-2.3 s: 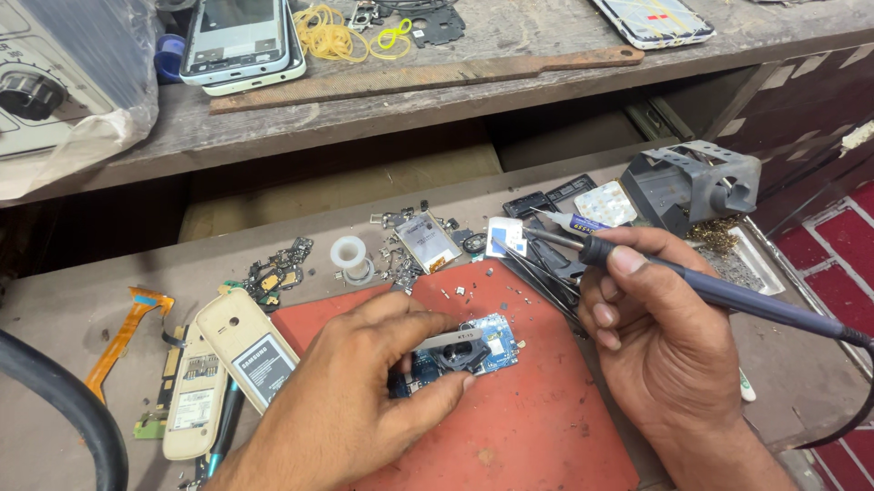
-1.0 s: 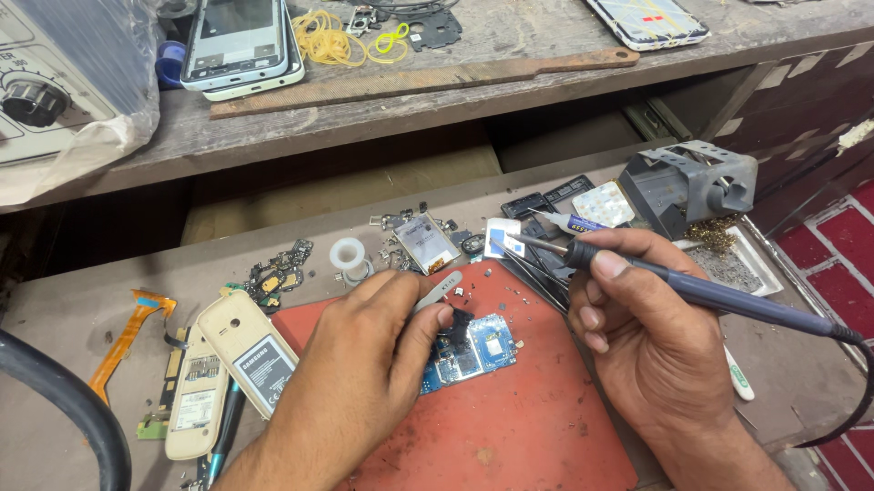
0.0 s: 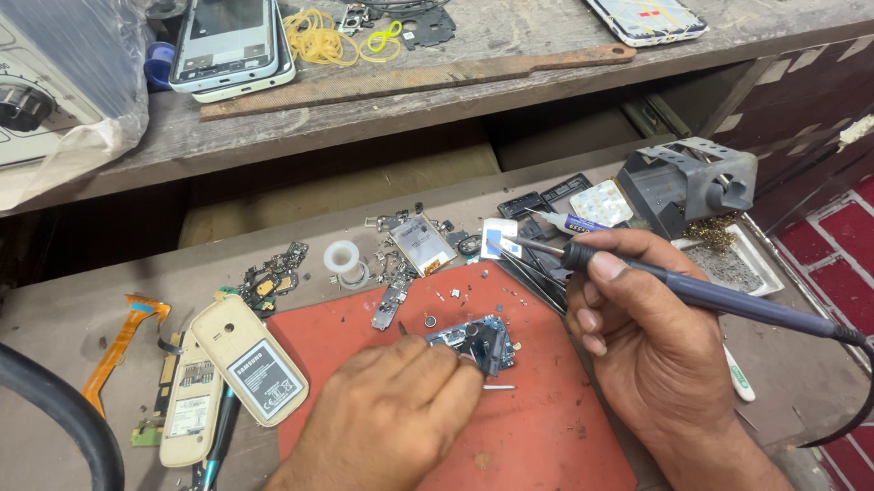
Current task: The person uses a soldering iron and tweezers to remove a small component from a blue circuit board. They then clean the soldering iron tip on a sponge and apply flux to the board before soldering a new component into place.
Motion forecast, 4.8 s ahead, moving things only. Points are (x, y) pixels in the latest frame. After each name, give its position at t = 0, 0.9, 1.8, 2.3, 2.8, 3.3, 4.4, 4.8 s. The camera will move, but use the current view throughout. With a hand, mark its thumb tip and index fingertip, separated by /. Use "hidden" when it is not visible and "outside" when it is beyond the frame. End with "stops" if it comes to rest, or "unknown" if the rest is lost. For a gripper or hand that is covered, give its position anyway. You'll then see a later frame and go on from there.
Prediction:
blue-grey soldering iron: (679, 285) (677, 288) (677, 289) (677, 287) (672, 287) (671, 288) (650, 340) (642, 327)
curved metal tweezers: (481, 387) (433, 285) (437, 275) (488, 376) (486, 398) stops
blue circuit board: (457, 342) (454, 361) (454, 361) (491, 352) (454, 339) stops
black plastic speaker housing: (483, 345) (461, 300) (468, 290) (489, 342) (490, 352) stops
left hand: (454, 394)/(449, 385) (443, 296)/(440, 277) (464, 280)/(444, 297) (460, 376)/(465, 348) (461, 391)/(470, 375) (465, 390)/(468, 376) stops
right hand: (614, 267)/(590, 247) (612, 268)/(588, 247) (611, 272)/(587, 249) (615, 268)/(589, 245) (609, 271)/(586, 249) (608, 271)/(585, 248) (538, 339)/(528, 308) (531, 342)/(521, 312)

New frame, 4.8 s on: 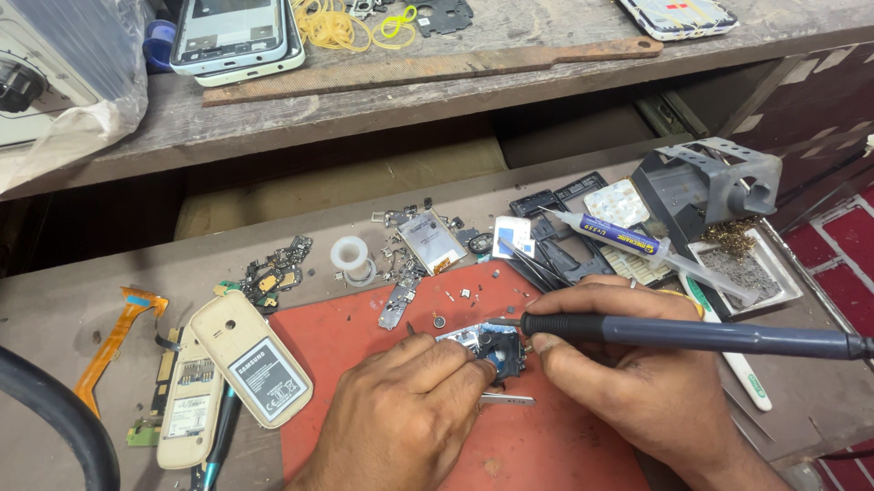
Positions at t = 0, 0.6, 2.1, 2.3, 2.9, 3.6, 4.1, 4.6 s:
blue-grey soldering iron: (662, 333) (653, 347) (651, 340) (659, 335) (657, 335) (617, 368) (614, 369) (598, 378)
curved metal tweezers: (492, 398) (491, 397) (493, 398) (493, 398) (494, 396) (497, 391) (500, 397) (478, 379)
left hand: (480, 391)/(475, 379) (479, 391)/(473, 379) (479, 390)/(473, 381) (477, 391)/(475, 379) (482, 396)/(479, 375) (484, 389)/(484, 369) (489, 398)/(487, 375) (482, 398)/(473, 355)
right hand: (545, 345)/(534, 313) (540, 358)/(522, 321) (537, 353)/(525, 319) (542, 347)/(530, 314) (542, 346)/(531, 314) (515, 352)/(520, 292) (517, 356)/(522, 291) (518, 361)/(519, 292)

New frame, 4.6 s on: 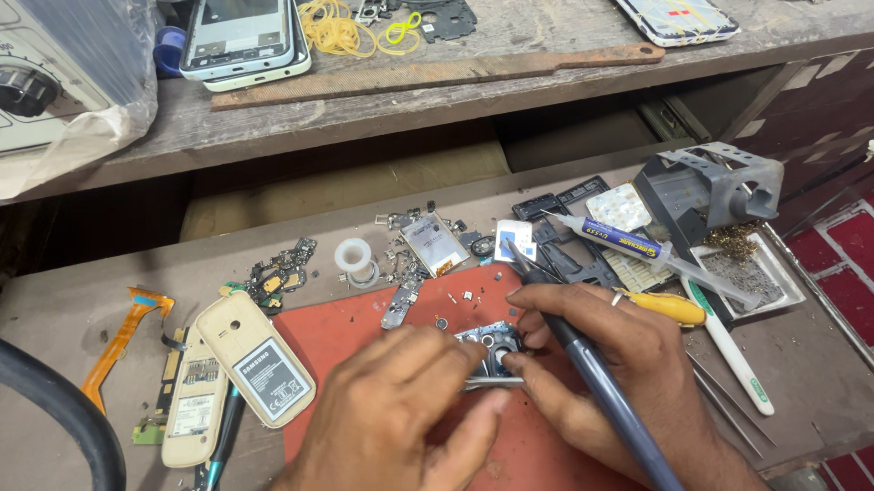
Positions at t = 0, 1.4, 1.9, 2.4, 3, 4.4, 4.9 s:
blue-grey soldering iron: (601, 382) (601, 388) (603, 386) (604, 387) (601, 384) (660, 278) (652, 294)
curved metal tweezers: (481, 382) (422, 298) (418, 310) (430, 329) (422, 330) (415, 326) (413, 325)
blue circuit board: (474, 341) (463, 368) stops
left hand: (485, 401)/(476, 358) (447, 319)/(443, 305) (447, 316)/(440, 315) (466, 330)/(445, 330) (458, 330)/(442, 341) (446, 322)/(439, 334) (444, 322)/(439, 329)
right hand: (521, 364)/(522, 295) (516, 369)/(515, 301) (516, 368)/(519, 301) (517, 368)/(519, 298) (513, 364)/(515, 296) (546, 302)/(539, 299) (527, 311)/(523, 298)

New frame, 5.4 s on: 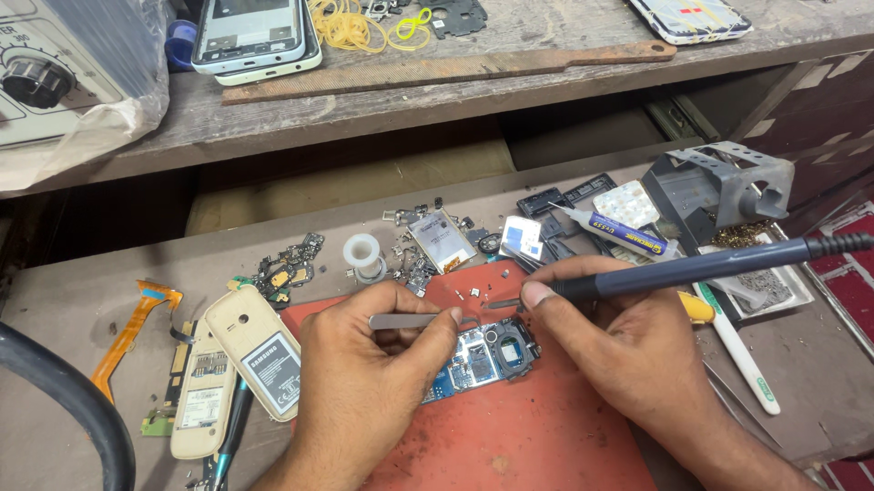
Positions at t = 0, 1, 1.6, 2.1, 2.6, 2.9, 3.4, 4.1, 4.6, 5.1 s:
blue-grey soldering iron: (649, 277) (626, 244) (618, 242) (615, 237) (613, 233) (611, 232) (607, 229) stops
right hand: (532, 300)/(531, 292) (526, 295)/(518, 299) (523, 294)/(512, 298) (521, 290)/(513, 296) (519, 285)/(520, 300) (520, 284)/(524, 301) (518, 284)/(522, 299) (518, 276)/(532, 305) (516, 278)/(534, 311) (516, 280)/(535, 313)

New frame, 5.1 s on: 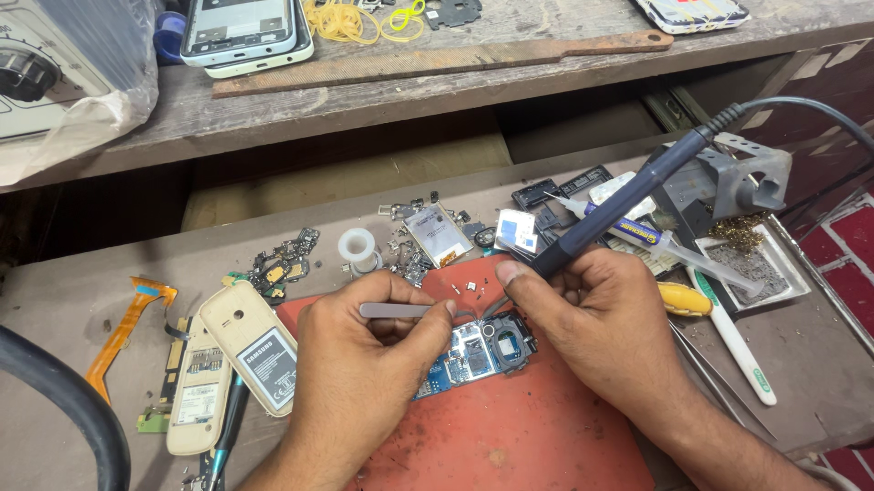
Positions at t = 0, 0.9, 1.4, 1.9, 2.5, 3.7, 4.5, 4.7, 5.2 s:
blue-grey soldering iron: (598, 220) (608, 225) (607, 225) (607, 225) (607, 226) (604, 228) (610, 227) (611, 228) (627, 228)

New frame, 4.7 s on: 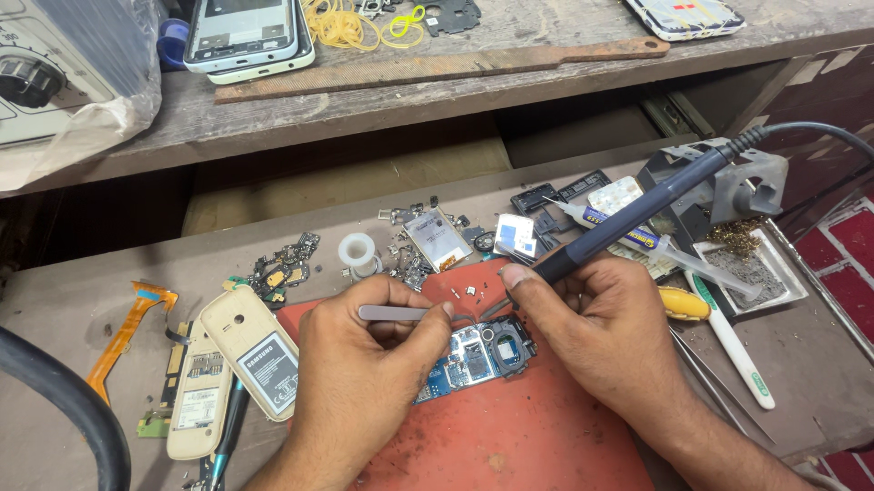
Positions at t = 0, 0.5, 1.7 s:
blue-grey soldering iron: (609, 230) (625, 231) (714, 311)
curved metal tweezers: (411, 314) (411, 310) (499, 355)
left hand: (439, 317)/(439, 319) (443, 312)/(439, 319) (513, 376)/(490, 341)
right hand: (516, 277)/(519, 296) (524, 272)/(522, 295) (577, 289)/(576, 259)

